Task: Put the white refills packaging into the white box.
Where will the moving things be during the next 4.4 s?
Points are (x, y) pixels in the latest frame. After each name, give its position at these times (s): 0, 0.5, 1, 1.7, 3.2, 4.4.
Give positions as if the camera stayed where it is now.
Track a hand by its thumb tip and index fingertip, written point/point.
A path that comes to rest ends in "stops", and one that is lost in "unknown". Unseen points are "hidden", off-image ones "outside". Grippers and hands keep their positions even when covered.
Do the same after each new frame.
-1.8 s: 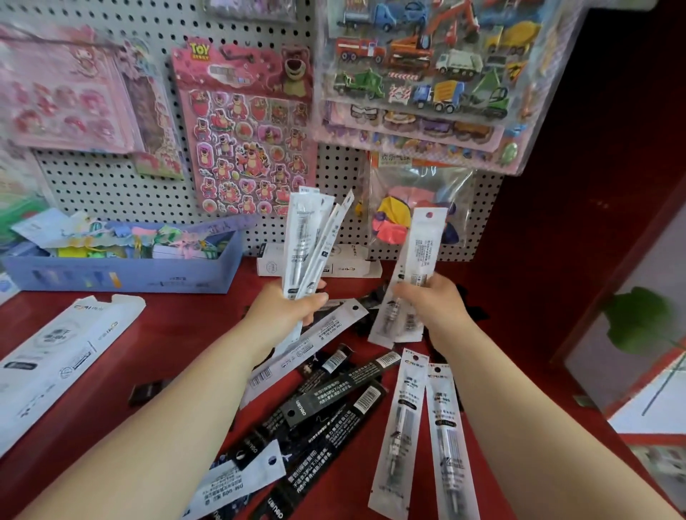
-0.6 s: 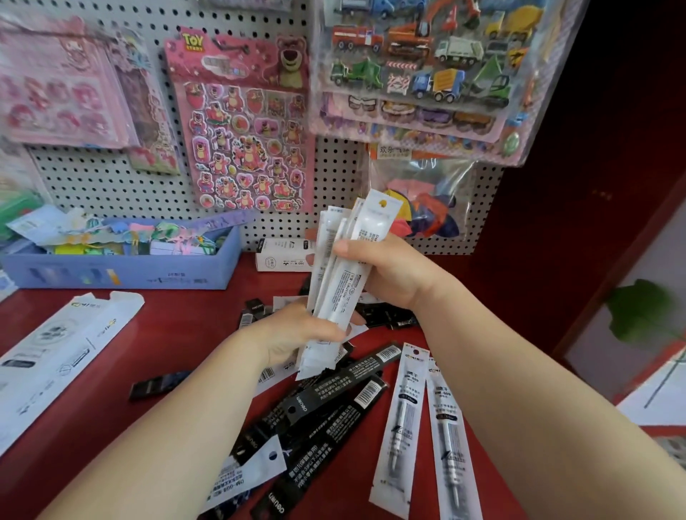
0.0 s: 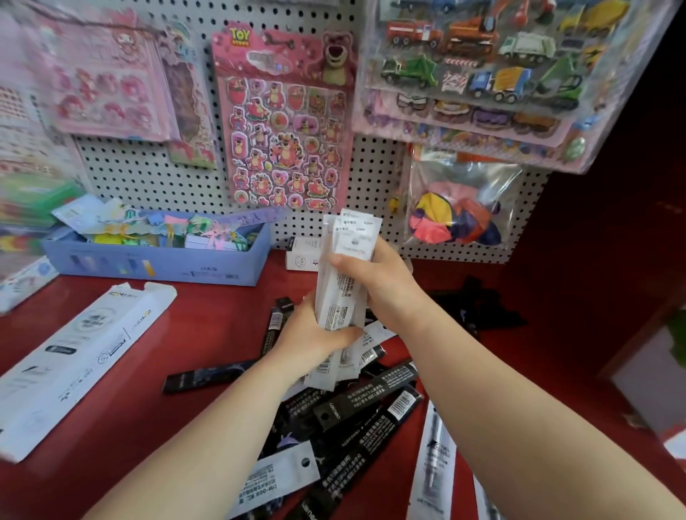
long white refill box: (77, 362) (77, 362) (77, 362) (42, 365) (266, 351) (275, 347)
bunch of white refill packets: (343, 298) (343, 292) (312, 306) (301, 292) (425, 284) (420, 281)
left hand: (363, 325)/(354, 292) (355, 348)/(351, 347) (335, 352)/(325, 355) (157, 311)/(126, 283) (294, 368)/(307, 279) (304, 366)/(314, 279)
right hand: (325, 256)/(326, 232) (322, 273)/(309, 251) (288, 268)/(281, 261) (281, 280)/(271, 277) (407, 262)/(400, 259) (397, 265)/(388, 261)

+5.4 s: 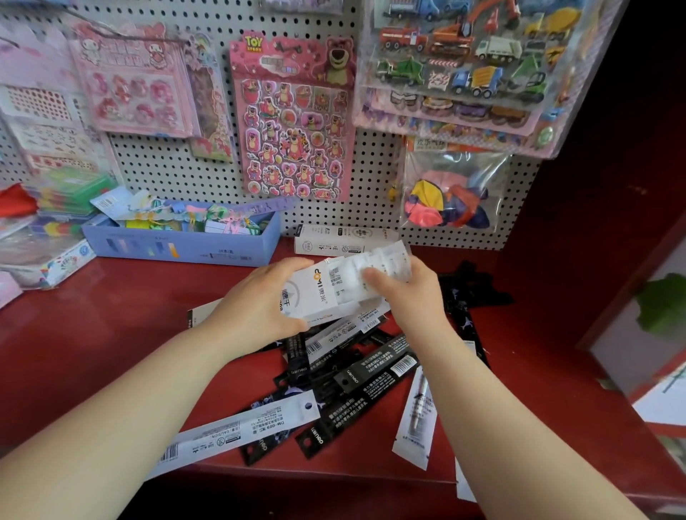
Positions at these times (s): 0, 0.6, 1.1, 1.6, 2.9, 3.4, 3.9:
long white refill box: (281, 300) (270, 312) (235, 322) (211, 324) stops
bunch of white refill packets: (362, 273) (341, 292) hidden hidden hidden hidden hidden
bunch of white refill packets: (423, 416) (423, 416) (423, 416) (423, 416) (457, 408) (492, 394) (458, 313)
white refill packet: (234, 432) (234, 432) (234, 432) (232, 434) (340, 332) (331, 334) (368, 318)
white refill packet: (345, 330) (345, 330) (345, 330) (345, 330) hidden (346, 324) (374, 314)
left hand: (311, 320)/(315, 253) (308, 326)/(317, 261) (271, 329)/(277, 278) (255, 408)/(258, 372) (348, 332)/(335, 320) (346, 326)/(336, 314) (388, 312)/(380, 308)
right hand: (361, 268)/(368, 266) (329, 294)/(343, 306) (335, 289)/(337, 281) (307, 387)/(299, 364) (405, 371)/(447, 352) (452, 378)/(470, 380) (407, 298)/(407, 294)

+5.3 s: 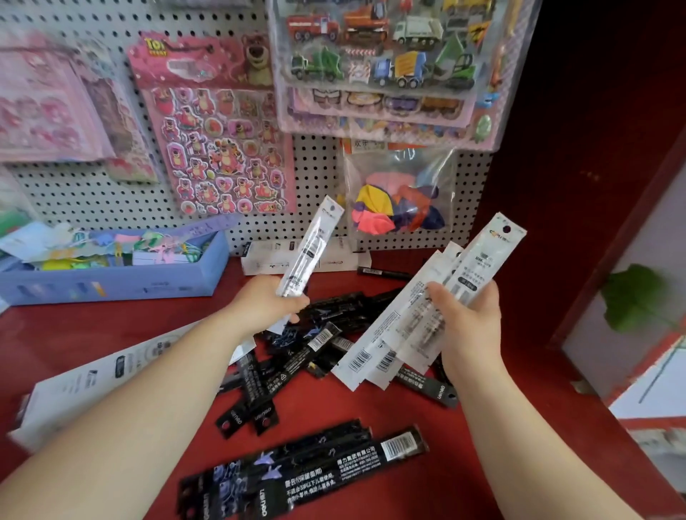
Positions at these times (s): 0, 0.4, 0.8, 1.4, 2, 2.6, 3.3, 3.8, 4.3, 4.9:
long white refill box: (113, 377) (113, 377) (113, 377) (113, 377) (113, 377) (113, 377) (113, 377) (121, 376) (158, 374) (164, 381)
bunch of white refill packets: (434, 306) (382, 306) (352, 303) (357, 303) (359, 310) (358, 307) (359, 314) (348, 308) (330, 295) (350, 309)
white refill packet: (300, 268) (341, 308) hidden hidden hidden hidden hidden hidden hidden hidden
left hand: (310, 298)/(309, 297) (329, 315)/(336, 301) (363, 343)/(367, 342) (368, 347)/(371, 337) (364, 348)/(358, 323) (349, 355)/(351, 322) (348, 359)/(346, 333) (227, 366)/(203, 297) (246, 373)/(244, 299) (261, 375)/(255, 302)
right hand: (429, 279)/(452, 269) (359, 288)/(357, 268) (324, 288)/(328, 248) (335, 283)/(335, 260) (336, 290)/(335, 274) (336, 306)/(329, 286) (335, 311)/(324, 300) (334, 284)/(331, 275) (324, 265)/(331, 252) (338, 283)/(345, 273)

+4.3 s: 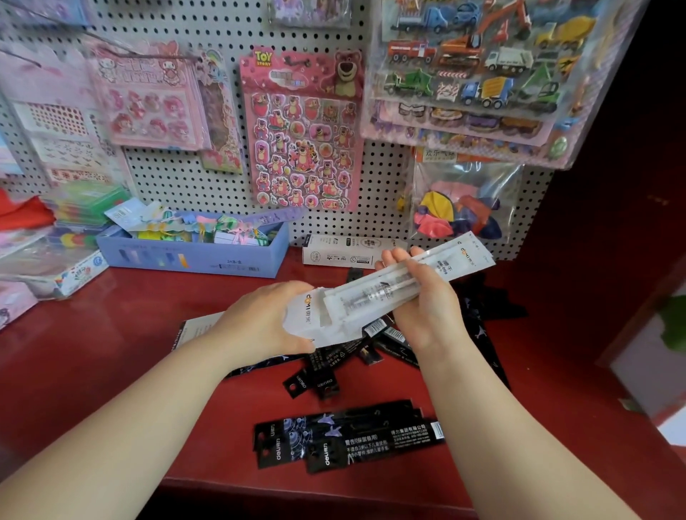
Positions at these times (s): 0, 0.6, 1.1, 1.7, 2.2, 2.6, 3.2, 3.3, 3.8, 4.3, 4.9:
long white refill box: (263, 327) (270, 333) (280, 329) (276, 331) (279, 332) (280, 332) (286, 338) (289, 339) (295, 344) (297, 343) (310, 346)
bunch of white refill packets: (407, 281) (421, 295) (412, 287) (403, 294) (390, 297) (387, 291) (381, 309) (377, 312) (383, 321) (379, 324) (383, 329)
left hand: (318, 342)/(319, 280) (332, 345)/(330, 283) (348, 341)/(341, 275) (344, 340)/(335, 276) (346, 339)/(337, 274) (349, 338)/(341, 272) (353, 348)/(348, 279) (357, 351)/(353, 282) (360, 359)/(357, 290) (360, 354)/(356, 286) (369, 363)/(367, 292)
right hand: (396, 257)/(405, 246) (405, 275)/(414, 267) (388, 268)/(395, 264) (420, 285)/(424, 272) (385, 296)/(387, 297) (369, 303)/(370, 319) (398, 290)/(403, 306) (382, 294)/(383, 311) (389, 304)/(391, 310) (387, 302)/(384, 311) (385, 319)/(388, 321)

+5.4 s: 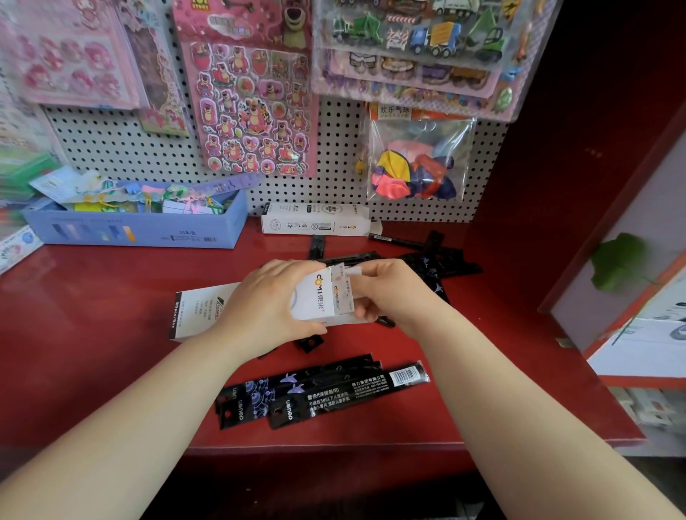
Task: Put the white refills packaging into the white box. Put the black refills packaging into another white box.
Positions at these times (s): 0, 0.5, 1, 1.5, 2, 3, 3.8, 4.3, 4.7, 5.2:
long white refill box: (263, 303) (262, 299) (260, 300) (262, 300) (263, 299) (269, 302) (271, 304) (271, 305) (230, 274) (162, 295)
bunch of black refill packets: (319, 390) (319, 390) (319, 390) (319, 390) (319, 390) (319, 390) (319, 390) (319, 390) (315, 391) (320, 358)
left hand: (329, 326)/(328, 256) (326, 319)/(323, 251) (326, 316)/(319, 249) (326, 319)/(322, 250) (325, 320)/(322, 254) (331, 324)/(327, 256) (336, 324)/(333, 255) (323, 326)/(327, 253) (256, 283)/(233, 225) (200, 273)/(166, 241)
right hand: (339, 278)/(332, 290) (332, 284)/(340, 293) (364, 264)/(365, 275) (347, 280)/(354, 292) (337, 285)/(340, 294) (360, 269)/(365, 273) (340, 289)/(347, 297) (344, 286)/(349, 297) (314, 374)/(310, 358) (329, 341)/(312, 330)

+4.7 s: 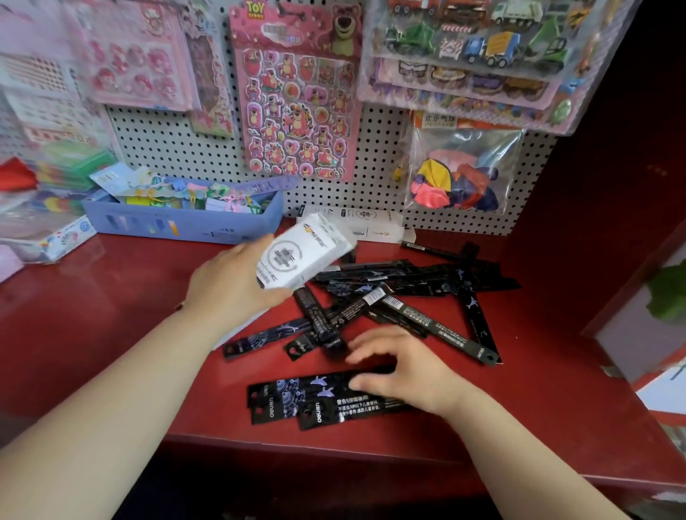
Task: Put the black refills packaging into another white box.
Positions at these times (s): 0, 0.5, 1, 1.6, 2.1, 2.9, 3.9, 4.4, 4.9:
long white refill box: (268, 273) (201, 289) (198, 294) stops
bunch of black refill packets: (343, 397) (348, 364) (349, 368) (375, 365) (329, 339) (356, 298) (328, 352) (327, 349) (329, 293)
black refill packet with blue print: (273, 335) (273, 335) (283, 337) (260, 346) (250, 352) (238, 366) hidden hidden hidden
black refill packet with barcode: (317, 316) (317, 316) (317, 316) (317, 316) (264, 315) (278, 356) (266, 395) hidden hidden
left hand: (292, 284)/(274, 226) (239, 270)/(209, 238) (291, 348)/(276, 321) (261, 360)/(248, 357) (293, 302)/(277, 310) (269, 331)/(269, 306) (236, 361)/(235, 359) (273, 347)/(275, 344) (334, 278)/(337, 262)
right hand: (345, 380)/(341, 363) (360, 347)/(343, 335) (369, 375)/(350, 321) (403, 350)/(395, 358) (360, 316)/(323, 301) (371, 320)/(368, 308) (326, 369)/(329, 352) (330, 368)/(342, 365) (319, 320)/(332, 302)

